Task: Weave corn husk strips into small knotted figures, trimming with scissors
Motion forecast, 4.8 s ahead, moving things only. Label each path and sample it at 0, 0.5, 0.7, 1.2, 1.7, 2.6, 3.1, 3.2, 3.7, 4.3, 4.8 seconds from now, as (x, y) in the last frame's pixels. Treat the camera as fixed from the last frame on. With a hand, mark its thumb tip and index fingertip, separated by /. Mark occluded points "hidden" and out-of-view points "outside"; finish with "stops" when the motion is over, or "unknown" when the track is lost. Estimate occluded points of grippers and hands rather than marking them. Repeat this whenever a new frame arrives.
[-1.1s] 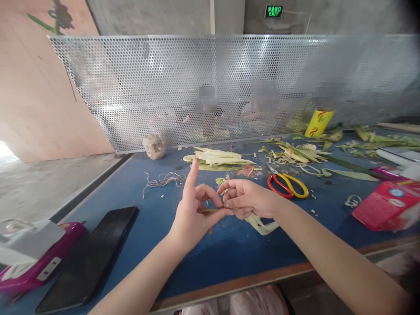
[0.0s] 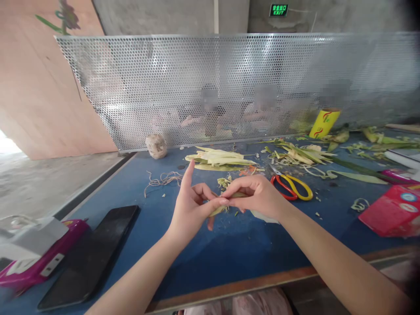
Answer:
pale green corn husk strip bundle: (239, 198) (238, 196) (237, 197) (241, 200) (241, 202) (239, 214) (238, 216) (236, 216) (231, 213) (243, 201) (241, 205)
left hand: (228, 199)/(191, 161) (227, 198)/(193, 160) (223, 196)/(191, 160) (224, 197)/(191, 159) (227, 197)/(192, 166) (228, 207)/(228, 193) (225, 204)/(225, 198) (223, 204)/(223, 195) (223, 195)/(199, 162) (222, 197)/(202, 160) (222, 198)/(189, 157)
right hand: (225, 205)/(220, 201) (225, 200)/(227, 199) (225, 196)/(227, 196) (223, 194)/(222, 185) (225, 194)/(218, 179) (229, 203)/(223, 186) (228, 202)/(224, 185) (228, 204)/(221, 188) (223, 193)/(220, 178) (224, 190)/(225, 180) (223, 188)/(227, 178)

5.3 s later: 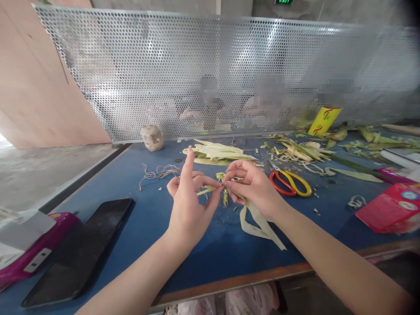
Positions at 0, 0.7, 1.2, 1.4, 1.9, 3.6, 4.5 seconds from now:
pale green corn husk strip bundle: (244, 200) (230, 198) (227, 197) (233, 201) (235, 205) (235, 201) (240, 196)
left hand: (222, 191)/(195, 150) (219, 185)/(177, 151) (221, 186)/(184, 157) (227, 190)/(197, 154) (232, 194)/(210, 159) (254, 155)/(269, 119) (193, 179)/(197, 152)
right hand: (223, 182)/(230, 172) (222, 180)/(228, 172) (226, 181)/(229, 172) (231, 183)/(236, 173) (230, 187)/(233, 172) (229, 172)/(228, 164) (236, 183)/(233, 162)

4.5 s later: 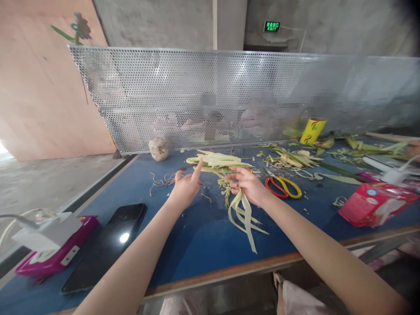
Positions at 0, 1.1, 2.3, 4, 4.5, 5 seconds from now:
pale green corn husk strip bundle: (239, 198) (230, 198) (232, 204) stops
left hand: (198, 185)/(201, 161) (219, 187)/(193, 161) (218, 189)/(210, 169) unknown
right hand: (235, 186)/(232, 169) (222, 178)/(222, 172) (221, 197)/(217, 200) (220, 194)/(220, 192) (221, 193)/(220, 193) (221, 187)/(223, 187)

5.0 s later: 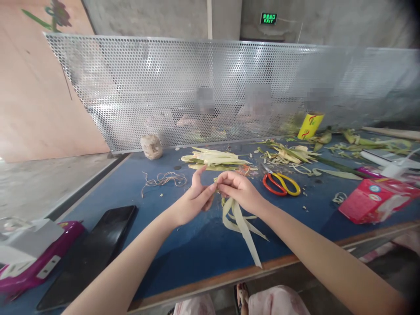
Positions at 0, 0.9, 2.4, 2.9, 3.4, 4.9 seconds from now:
pale green corn husk strip bundle: (230, 204) (222, 184) (214, 188) (215, 189) (216, 190) (244, 214)
left hand: (217, 185)/(209, 167) (197, 175)/(191, 155) (195, 182)/(195, 187) (197, 182)/(198, 188) (198, 185)/(201, 188) (226, 219)/(229, 224)
right hand: (216, 186)/(218, 186) (239, 213)/(229, 207) (288, 132)/(285, 121) (276, 213)/(260, 214) (293, 152)/(291, 156) (228, 190)/(238, 225)

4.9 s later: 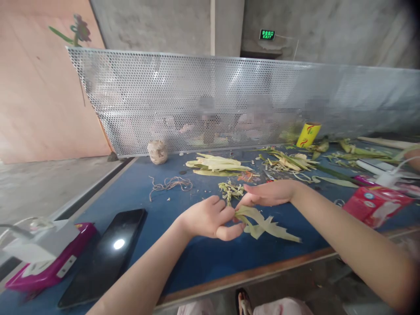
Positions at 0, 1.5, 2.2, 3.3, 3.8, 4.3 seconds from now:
pale green corn husk strip bundle: (253, 216) (232, 199) (237, 203) (235, 199) (237, 201) (238, 201)
left hand: (235, 221)/(239, 226) (209, 190)/(210, 181) (218, 191)/(206, 177) (218, 190)/(197, 162) (218, 192)/(192, 158) (220, 190)/(189, 156)
right hand: (239, 193)/(248, 226) (212, 181)/(208, 182) (220, 182)/(220, 177) (220, 186)/(216, 187) (220, 187)/(218, 192) (221, 187)/(220, 193)

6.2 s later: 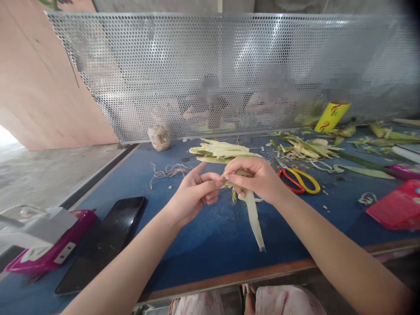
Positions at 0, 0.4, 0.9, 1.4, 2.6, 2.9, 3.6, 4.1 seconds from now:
left hand: (226, 183)/(210, 158) (218, 178)/(201, 165) (223, 179)/(193, 148) (225, 182)/(202, 150) (220, 182)/(205, 165) (220, 182)/(221, 175) (219, 183)/(221, 181) (220, 186)/(220, 177)
right hand: (226, 179)/(224, 180) (225, 175)/(221, 175) (222, 178)/(219, 177) (224, 172)/(220, 172) (226, 179)/(219, 183) (227, 180)/(220, 182) (227, 182)/(218, 187) (229, 183)/(220, 187)

